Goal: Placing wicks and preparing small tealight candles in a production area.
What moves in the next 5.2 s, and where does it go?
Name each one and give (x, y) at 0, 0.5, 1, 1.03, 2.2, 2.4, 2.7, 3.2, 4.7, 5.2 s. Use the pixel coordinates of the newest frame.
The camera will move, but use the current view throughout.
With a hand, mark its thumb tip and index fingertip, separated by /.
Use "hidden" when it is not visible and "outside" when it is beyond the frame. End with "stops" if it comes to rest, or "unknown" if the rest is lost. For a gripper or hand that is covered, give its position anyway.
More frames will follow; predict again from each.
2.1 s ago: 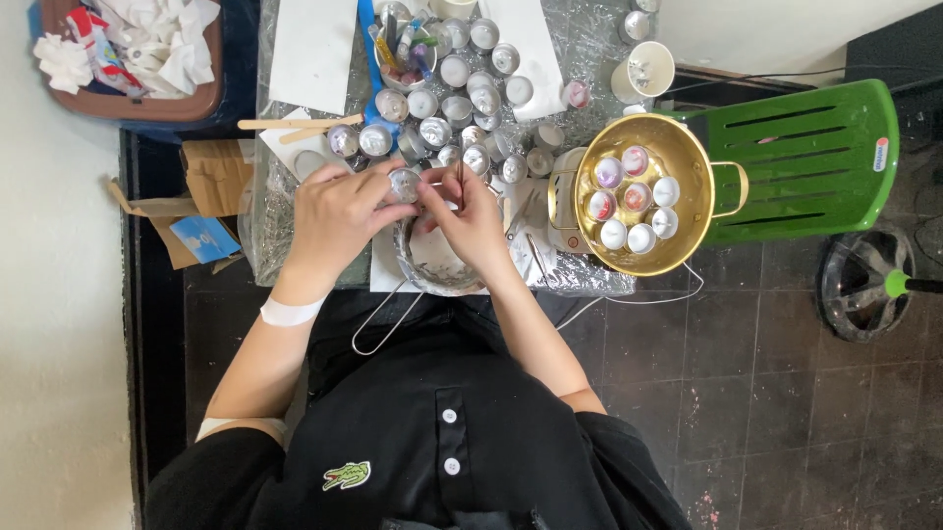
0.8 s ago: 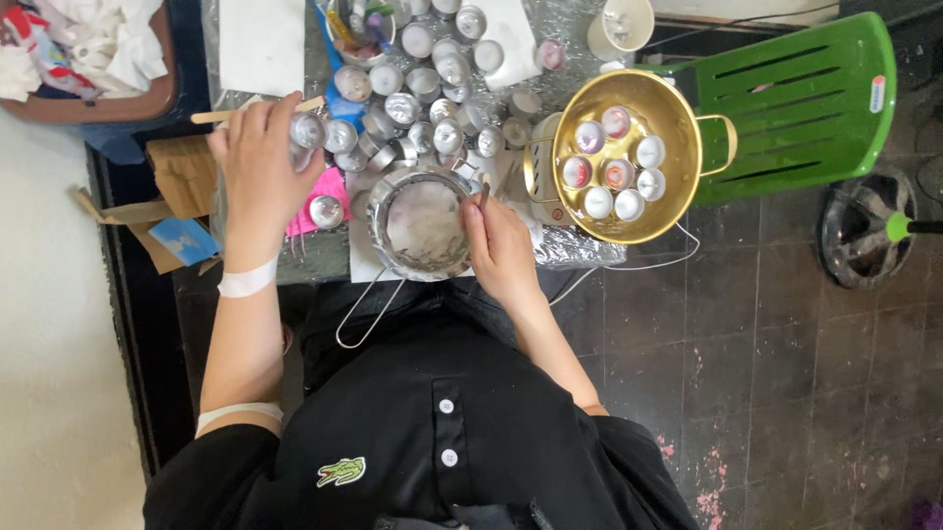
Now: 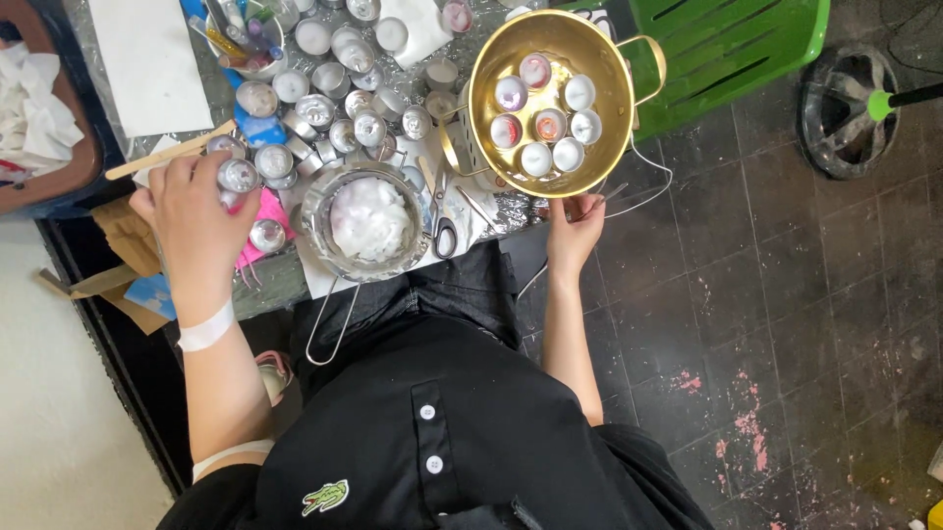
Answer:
small aluminium tealight cup: (237, 177) (242, 181) (241, 187) (240, 187) (223, 196) (223, 178) stops
small aluminium tealight cup: (268, 236) (268, 236) (268, 236) (268, 236) (268, 236) (268, 236) (269, 224) (279, 189) (286, 162) (312, 155)
metal tweezers: (606, 197) (608, 200) hidden hidden hidden hidden (438, 240) (437, 242) (439, 229) (455, 218)
left hand: (255, 198)/(230, 165) (259, 201)/(222, 159) (262, 208)/(229, 165) (263, 206)/(229, 166) (250, 215)/(208, 172) (218, 216)/(193, 199) (281, 248)/(251, 217) (289, 214)/(263, 176) (301, 150)/(293, 136) (331, 156)/(319, 139)
right hand: (560, 188)/(578, 203) (548, 191)/(576, 205) (541, 194)/(574, 198) (542, 194)/(574, 199) (453, 267)/(436, 271) (420, 251)/(408, 259) (423, 234)/(407, 245) (426, 235)/(413, 247) (424, 223)/(418, 241) (419, 217)/(428, 211)

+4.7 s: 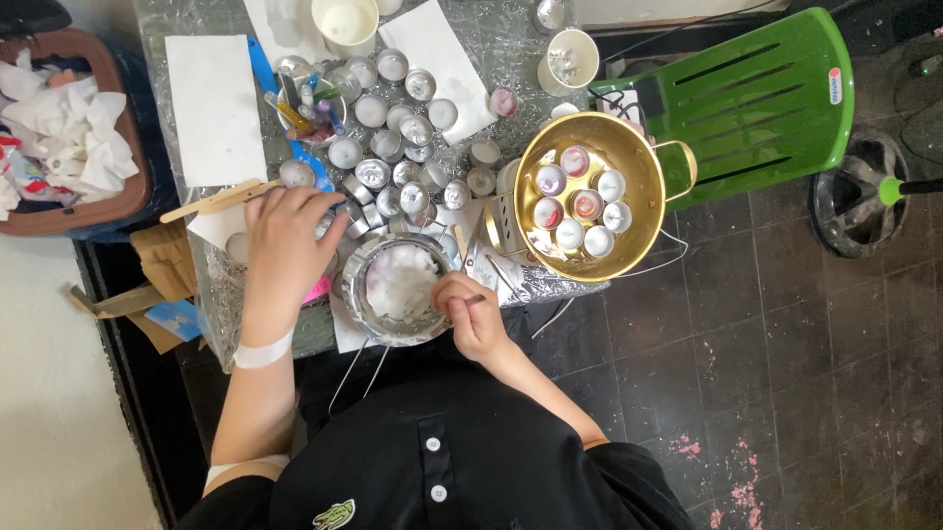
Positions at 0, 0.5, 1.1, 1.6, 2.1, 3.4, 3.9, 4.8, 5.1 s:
small aluminium tealight cup: (327, 222) (351, 215) (334, 238) (318, 259) stops
metal tweezers: (469, 300) (484, 289) (472, 291) (433, 244) (439, 247) (441, 281) (473, 288) (478, 316) (481, 325)
left hand: (345, 215)/(338, 201) (370, 220)/(361, 203) (363, 267)/(346, 242) (388, 354)/(374, 338) (393, 351)/(375, 345) (385, 351)/(370, 344) (393, 324)/(375, 296) (408, 312)/(389, 282) (407, 302)/(392, 258)
right hand: (456, 296)/(446, 308) (449, 285)/(459, 280) (452, 291)/(458, 284) (418, 238)/(425, 239) (415, 245)/(421, 245) (425, 269)/(430, 271) (456, 280)/(443, 273) (455, 290)/(434, 281) (457, 299)/(437, 290)

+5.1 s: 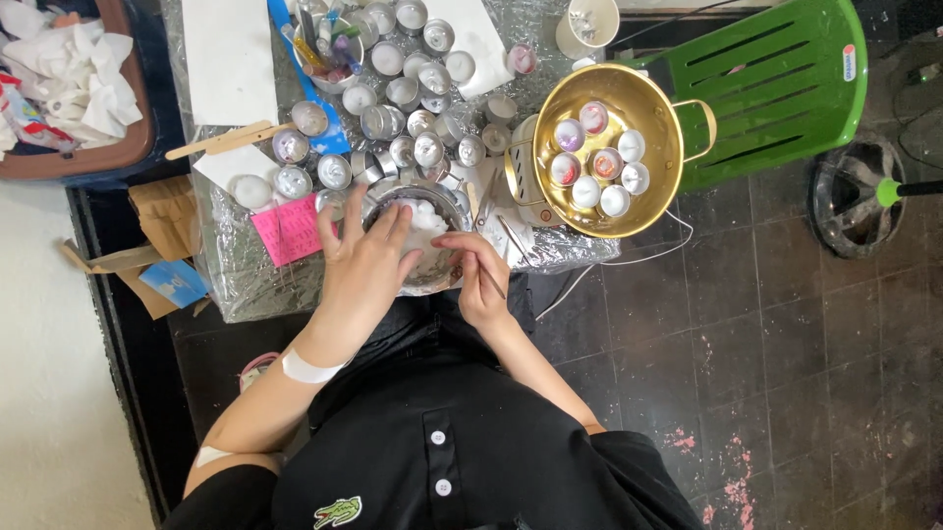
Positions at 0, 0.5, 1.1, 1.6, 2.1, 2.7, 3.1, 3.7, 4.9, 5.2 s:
small aluminium tealight cup: hidden hidden hidden hidden hidden (478, 242) (452, 239) (419, 221) (426, 212) (429, 205)
left hand: (417, 254)/(403, 207) (415, 264)/(404, 213) (349, 239)/(352, 230) (259, 215)/(260, 208) (291, 201)/(284, 196) (417, 247)/(415, 220) (435, 246)/(437, 228) (395, 223)/(398, 216) (400, 226)/(377, 232) (377, 218)/(386, 202)
right hand: (468, 248)/(448, 240) (461, 257)/(438, 250) (475, 253)/(474, 242) (468, 219)/(469, 208) (491, 239)/(497, 232) (503, 252)/(491, 247) (467, 248)/(465, 243) (436, 232)/(435, 227) (457, 211)/(443, 201) (458, 204)/(445, 194)

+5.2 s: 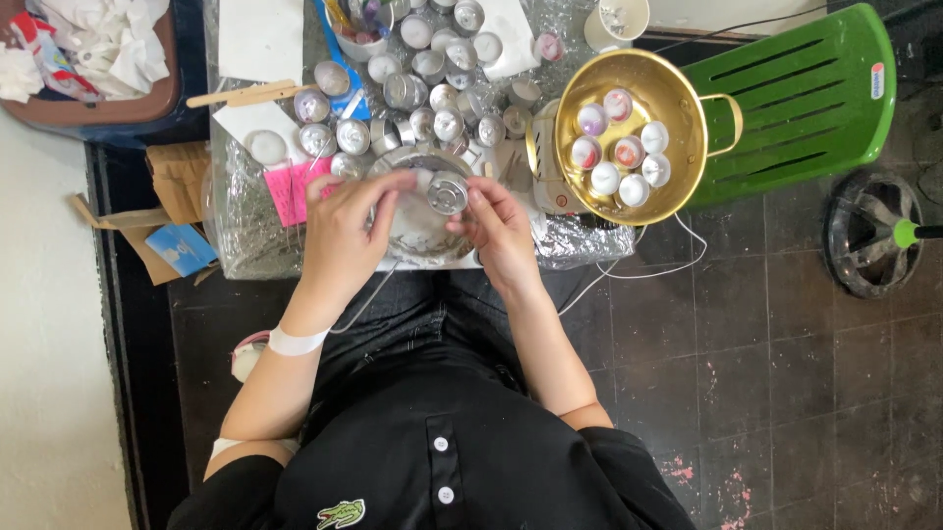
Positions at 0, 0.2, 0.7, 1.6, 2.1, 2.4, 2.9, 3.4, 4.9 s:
small aluminium tealight cup: (448, 193) (440, 196) (417, 205) (416, 214) (410, 211) (408, 209) (412, 207) (398, 196) (402, 193)
left hand: (398, 194)/(409, 179) (435, 221)/(438, 172) (417, 224)/(406, 193) (415, 229)/(403, 205) (410, 226)/(396, 204) (410, 224)/(397, 203) (413, 223)/(405, 196) (400, 213)/(399, 182) (405, 207)/(407, 182)
right hand: (476, 193)/(464, 183) (465, 197)/(456, 184) (437, 212)/(441, 199) (446, 226)/(449, 216) (610, 215)/(616, 214) (601, 214)/(621, 215) (487, 248)/(501, 237) (414, 206)/(422, 195) (423, 202)/(424, 189)

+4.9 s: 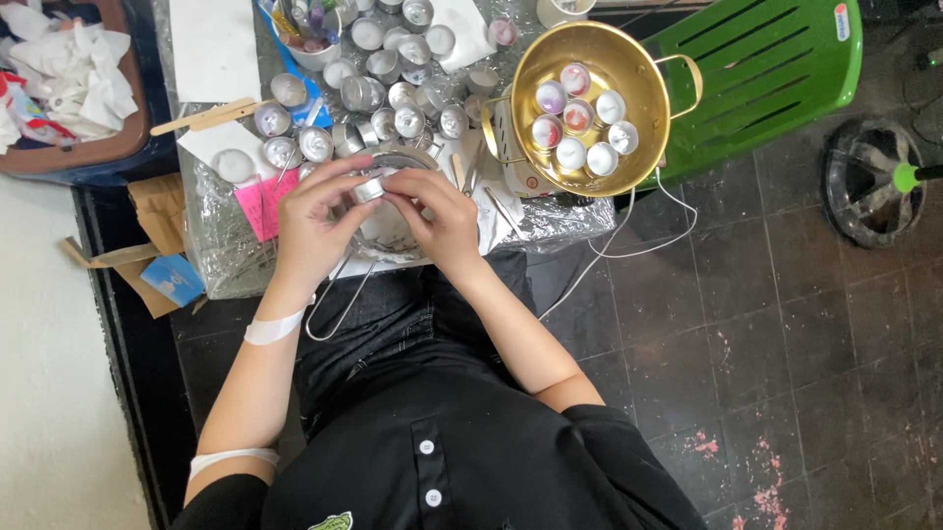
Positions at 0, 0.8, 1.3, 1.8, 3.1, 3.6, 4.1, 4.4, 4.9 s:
small aluminium tealight cup: (368, 188) (369, 185) (376, 182) (380, 188) (383, 193) (383, 194) (384, 193) (385, 192) (393, 195)
left hand: (374, 204)/(373, 177) (375, 197)/(371, 174) (375, 197)/(376, 170) (384, 208)/(385, 176) (384, 211)/(382, 189) (386, 211)/(382, 189) (383, 211)/(385, 184) (383, 210)/(385, 187) (392, 215)/(390, 190)
right hand: (390, 195)/(388, 181) (395, 195)/(397, 181) (397, 195)/(412, 196) (405, 192)/(424, 200) (404, 199)/(408, 188) (402, 196)/(406, 187) (402, 202)/(418, 181) (405, 199)/(416, 179) (402, 209)/(427, 186)

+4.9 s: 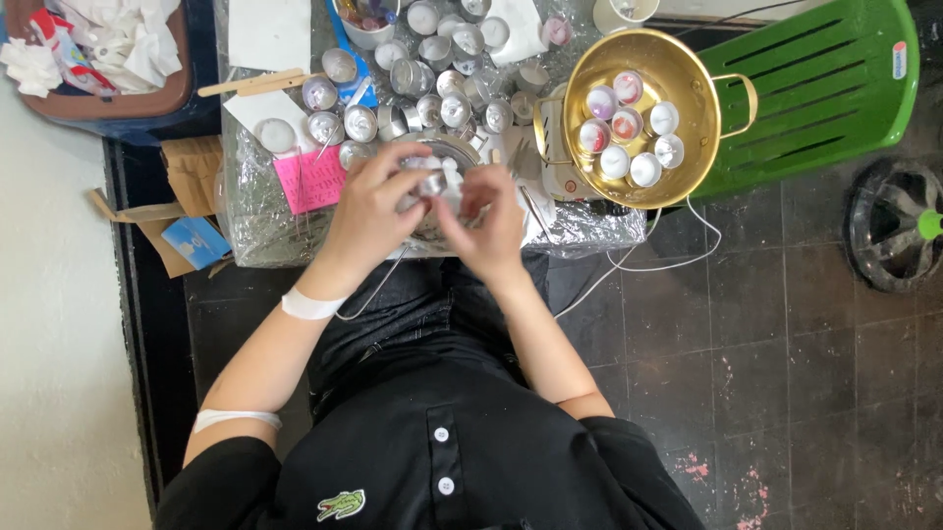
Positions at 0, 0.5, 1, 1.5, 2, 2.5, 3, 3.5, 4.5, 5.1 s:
small aluminium tealight cup: (432, 183) (411, 157) (414, 165) (417, 171) (416, 178) (418, 170) (419, 167) (420, 164) (426, 177) (418, 179)
left hand: (428, 203)/(430, 178) (416, 179)/(405, 152) (415, 179)/(412, 157) (423, 188)/(417, 164) (425, 194)/(423, 169) (423, 186)/(418, 163) (397, 161)/(422, 157) (402, 160)/(416, 166) (431, 200)/(437, 158) (429, 206)/(423, 151)
right hand: (440, 198)/(469, 178) (450, 186)/(441, 163) (450, 192)/(439, 175) (436, 184)/(437, 167) (440, 181)/(444, 175) (460, 175)/(458, 180) (444, 177)/(444, 164) (430, 189)/(435, 174) (451, 194)/(453, 190) (452, 183)/(460, 184)

